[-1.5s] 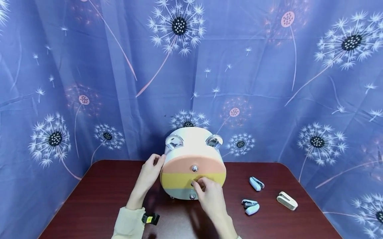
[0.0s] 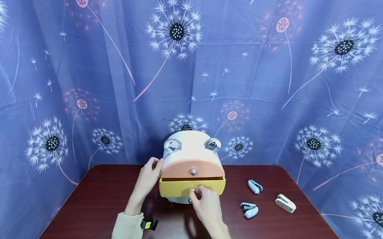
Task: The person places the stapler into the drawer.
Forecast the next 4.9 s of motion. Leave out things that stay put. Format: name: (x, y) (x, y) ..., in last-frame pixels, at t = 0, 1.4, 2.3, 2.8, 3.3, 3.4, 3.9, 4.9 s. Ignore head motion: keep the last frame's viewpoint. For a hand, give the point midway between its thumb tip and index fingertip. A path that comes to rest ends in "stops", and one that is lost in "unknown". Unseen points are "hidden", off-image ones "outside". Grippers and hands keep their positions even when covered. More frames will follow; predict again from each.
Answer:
yellow drawer: (192, 187) (193, 197) (193, 203) stops
right hand: (195, 194) (196, 208) (197, 216) (196, 222) (210, 233) (217, 228) (254, 203) (290, 192)

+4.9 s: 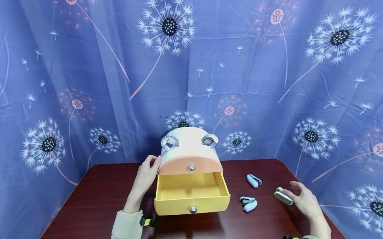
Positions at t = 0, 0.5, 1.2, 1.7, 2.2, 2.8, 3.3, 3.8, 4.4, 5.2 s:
cream white stapler: (284, 196) (284, 195) (284, 192) (280, 180) (273, 173) (242, 177) (206, 180) (179, 183) (174, 195) (177, 196)
right hand: (288, 186) (287, 196) (287, 193) (283, 182) (276, 176) (246, 180) (210, 183) (184, 188) (176, 192) (218, 178)

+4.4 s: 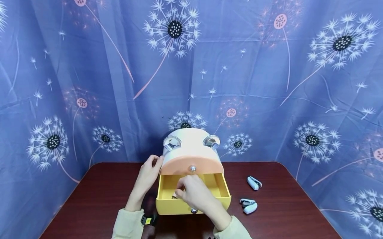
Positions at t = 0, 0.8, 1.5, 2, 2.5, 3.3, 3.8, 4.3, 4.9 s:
light blue stapler: (249, 206) (249, 206) (249, 206) (249, 204) (249, 204) (247, 183) (233, 180) (205, 181) (194, 188)
right hand: (178, 191) (220, 179) (255, 195) (251, 206) (251, 208) (251, 185) (235, 183) (207, 188) (198, 193)

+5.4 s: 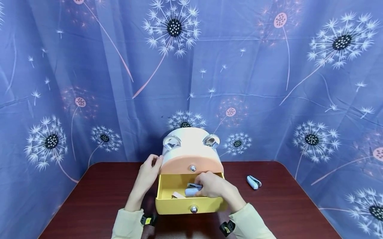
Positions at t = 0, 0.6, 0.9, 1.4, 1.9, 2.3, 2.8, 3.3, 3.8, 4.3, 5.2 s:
light blue stapler: (254, 182) (254, 182) (254, 182) (254, 182) (254, 182) (254, 182) (252, 179) (253, 181) (254, 181) (254, 173) (235, 173)
right hand: (198, 194) (198, 194) (194, 193) (207, 178) (245, 165) (255, 171) (253, 177) (257, 184) (258, 184) (257, 175) (237, 176)

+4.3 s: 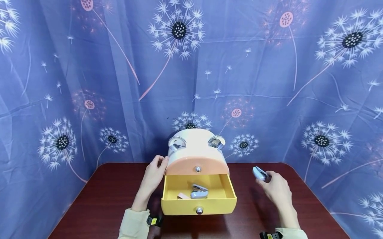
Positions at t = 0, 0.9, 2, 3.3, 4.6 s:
light blue stapler: (260, 175) (239, 174) (215, 187) (205, 184) (205, 187)
right hand: (264, 177) (243, 177) (220, 188) (213, 189) (206, 189)

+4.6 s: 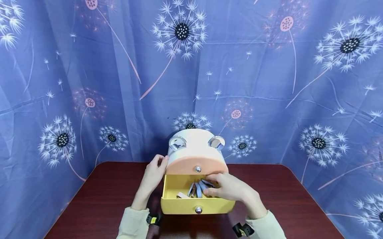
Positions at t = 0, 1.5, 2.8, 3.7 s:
yellow drawer: (198, 200) (198, 200) (196, 185) hidden
right hand: (206, 188) (200, 212) (198, 192) unknown

